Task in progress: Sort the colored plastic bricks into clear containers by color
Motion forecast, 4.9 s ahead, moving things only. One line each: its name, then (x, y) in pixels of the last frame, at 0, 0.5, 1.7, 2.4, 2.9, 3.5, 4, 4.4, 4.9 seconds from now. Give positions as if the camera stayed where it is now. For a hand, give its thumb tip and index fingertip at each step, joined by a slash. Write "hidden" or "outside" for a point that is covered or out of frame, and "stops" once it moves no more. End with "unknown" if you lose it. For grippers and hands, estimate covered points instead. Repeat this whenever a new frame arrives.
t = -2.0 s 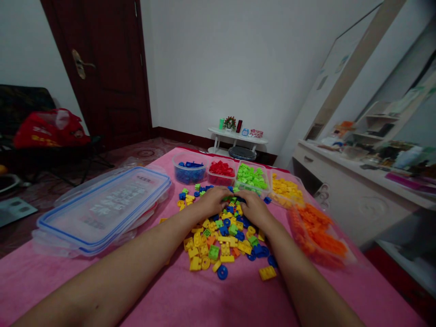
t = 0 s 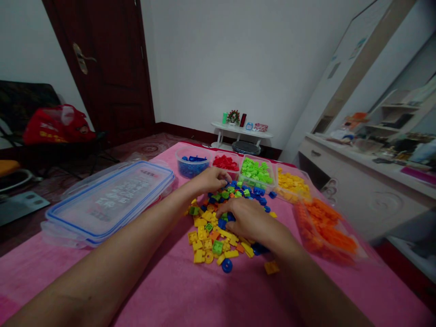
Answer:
handful of green bricks: hidden hidden hidden hidden hidden hidden (210, 202) (214, 196) (222, 180)
square green brick: (218, 247) (218, 247) (218, 247) (218, 247) (218, 247) (218, 247) (218, 247) (218, 247) (220, 238)
left hand: (228, 185)/(233, 183) (233, 168)/(240, 183) (176, 208)/(198, 191) (192, 194)/(200, 182) (211, 178)/(221, 176) (204, 184)/(205, 180) (210, 212)/(215, 209) (219, 209)/(217, 204) (222, 169)/(230, 174)
right hand: (231, 223)/(217, 216) (239, 194)/(236, 188) (245, 178)/(239, 178) (243, 180)/(237, 181) (244, 180)/(238, 180) (231, 205)/(221, 198) (235, 227)/(234, 224) (231, 226)/(240, 227) (218, 244)/(221, 238)

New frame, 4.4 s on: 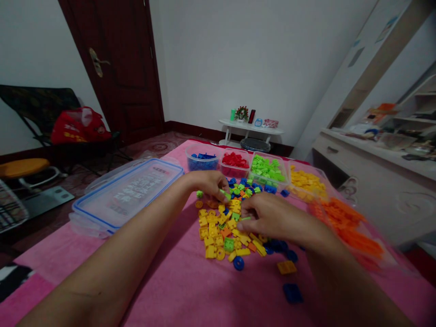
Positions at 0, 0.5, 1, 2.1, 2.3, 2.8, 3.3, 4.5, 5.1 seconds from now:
handful of green bricks: (224, 193) (232, 177) (236, 185) (267, 161) hidden hidden hidden hidden hidden
square green brick: (229, 244) (231, 235) (245, 203) hidden hidden hidden hidden hidden hidden
handful of blue bricks: hidden hidden hidden hidden hidden (263, 188) (248, 188) (251, 178) (250, 186)
left hand: (229, 206)/(228, 201) (232, 166)/(240, 172) (239, 168)/(248, 179) (288, 139)/(282, 140) (280, 172)/(279, 172) (262, 193)/(256, 200) (248, 193)/(252, 188) (254, 172)/(254, 176) (251, 167)/(258, 180)
right hand: (242, 223)/(252, 225) (230, 241)/(232, 235) (242, 205)/(245, 205) (310, 153)/(305, 154) (288, 172)/(284, 172) (273, 193)/(271, 191) (261, 197)/(262, 195) (261, 196)/(258, 189) (255, 175)/(260, 169)

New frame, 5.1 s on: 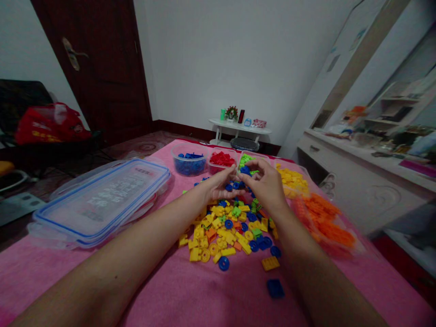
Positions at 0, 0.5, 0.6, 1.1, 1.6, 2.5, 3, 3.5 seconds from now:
handful of blue bricks: (236, 185) (230, 175) (216, 154) (195, 155) hidden hidden hidden hidden
left hand: (237, 166)/(244, 179) (240, 163)/(239, 166) (225, 144)/(223, 150) (200, 151)/(198, 151) (207, 161)/(203, 160) (213, 169)/(214, 171) (184, 192)/(185, 193) (205, 191)/(208, 190)
right hand: (240, 174)/(245, 167) (245, 168)/(245, 166) (247, 167)/(248, 166) (245, 174)/(244, 175) (239, 198)/(241, 196) (245, 194)/(244, 193) (245, 192)/(245, 192) (245, 203)/(242, 202)

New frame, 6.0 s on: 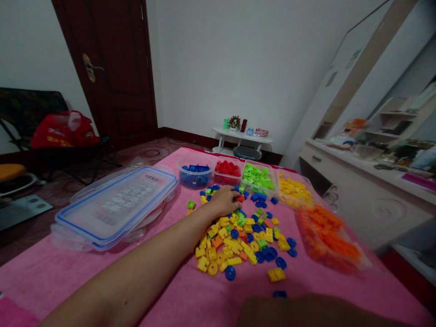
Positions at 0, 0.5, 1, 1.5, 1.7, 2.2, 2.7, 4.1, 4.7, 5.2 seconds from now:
small green brick: hidden hidden hidden (243, 202) (246, 188) hidden hidden hidden hidden hidden
left hand: (242, 204)/(241, 195) (242, 205)/(242, 197) (241, 204)/(242, 196) (236, 199)/(240, 195) (238, 196)/(242, 193) (203, 200)/(207, 198) unknown

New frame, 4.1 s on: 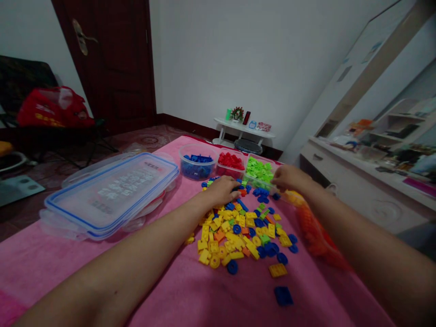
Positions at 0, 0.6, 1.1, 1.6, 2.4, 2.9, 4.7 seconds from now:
handful of blue bricks: hidden hidden (240, 190) (254, 190) (251, 188) (264, 182) (231, 161)
left hand: (241, 194)/(242, 186) (233, 195)/(241, 194) (235, 190)/(239, 187) (235, 193)/(241, 187) (236, 200)/(240, 196) (239, 197)/(242, 195) (240, 154)/(241, 156)
right hand: (273, 182)/(276, 183) (258, 197)/(257, 197) (245, 195)/(241, 190) (255, 190)/(249, 189) (249, 185)/(247, 191) (267, 176)/(265, 176) (265, 173)/(261, 169)

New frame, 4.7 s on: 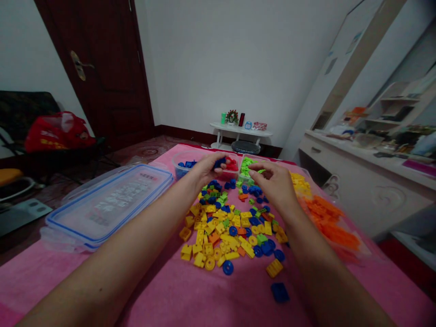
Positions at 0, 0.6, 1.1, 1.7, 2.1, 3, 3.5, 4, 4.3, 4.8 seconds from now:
pile of mixed plastic bricks: (229, 225) (229, 225) (232, 218) (236, 220) (231, 214) (230, 215) (226, 203) (223, 194) (227, 209) (227, 209)
left hand: (227, 155)/(229, 157) (227, 190)/(231, 189) (223, 200)/(226, 196) (232, 193)/(234, 191) (311, 309)/(319, 293) (241, 200)/(245, 200) (230, 150)/(231, 153) (224, 165)/(224, 168) (218, 190)/(223, 188) (204, 201)/(208, 196)
right hand: (251, 171)/(248, 167) (237, 207)/(232, 206) (207, 301)/(181, 270) (257, 196)/(253, 183) (262, 182)/(260, 179) (279, 214)/(272, 211) (181, 235)/(181, 219) (219, 207)/(216, 208) (240, 196)/(232, 193) (237, 218)/(230, 211)

